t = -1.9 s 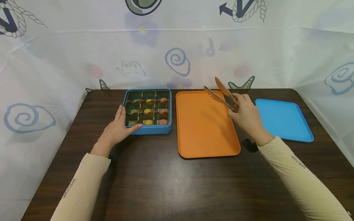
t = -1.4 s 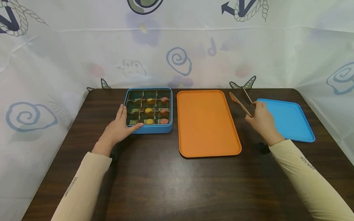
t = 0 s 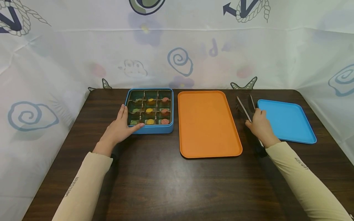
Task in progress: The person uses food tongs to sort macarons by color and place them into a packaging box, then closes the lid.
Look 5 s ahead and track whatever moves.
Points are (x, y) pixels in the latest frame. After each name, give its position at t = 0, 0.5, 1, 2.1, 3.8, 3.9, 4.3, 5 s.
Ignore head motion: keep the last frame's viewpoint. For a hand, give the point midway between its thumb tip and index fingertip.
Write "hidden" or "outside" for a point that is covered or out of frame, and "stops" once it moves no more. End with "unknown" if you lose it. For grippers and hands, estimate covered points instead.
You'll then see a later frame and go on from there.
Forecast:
blue square box lid: (287, 121) (287, 121) (287, 121) (287, 121) (287, 121) (287, 120) (289, 119) (293, 111)
left hand: (130, 114) (130, 114) (130, 114) (133, 115) (230, 121) (231, 121) (236, 123) (238, 111)
right hand: (247, 115) (247, 116) (248, 116) (289, 113) unknown

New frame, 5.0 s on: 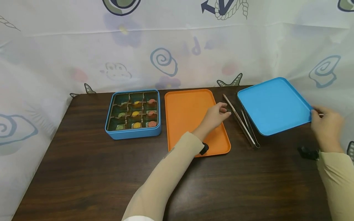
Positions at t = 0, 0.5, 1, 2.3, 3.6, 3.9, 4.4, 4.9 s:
blue square box lid: (275, 106) (252, 107) (236, 104) (196, 106) (175, 102) (169, 101) (164, 97) (166, 98)
left hand: (224, 108) (213, 100) (198, 95) (159, 85) (138, 96) (131, 97) (122, 93) (127, 98)
right hand: (309, 108) (283, 102) (264, 103) (218, 104) (199, 97) (194, 96) (191, 96) (193, 100)

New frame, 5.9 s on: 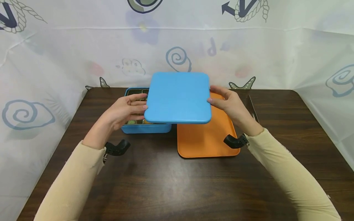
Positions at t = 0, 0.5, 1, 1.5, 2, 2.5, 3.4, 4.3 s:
blue square box lid: (179, 97) (163, 94) (151, 95) (145, 100) (145, 102) (147, 104) (147, 105) hidden
left hand: (142, 100) (130, 100) (121, 101) (116, 105) (116, 107) (120, 106) (134, 114) unknown
right hand: (204, 93) (185, 95) (170, 96) (162, 104) unknown

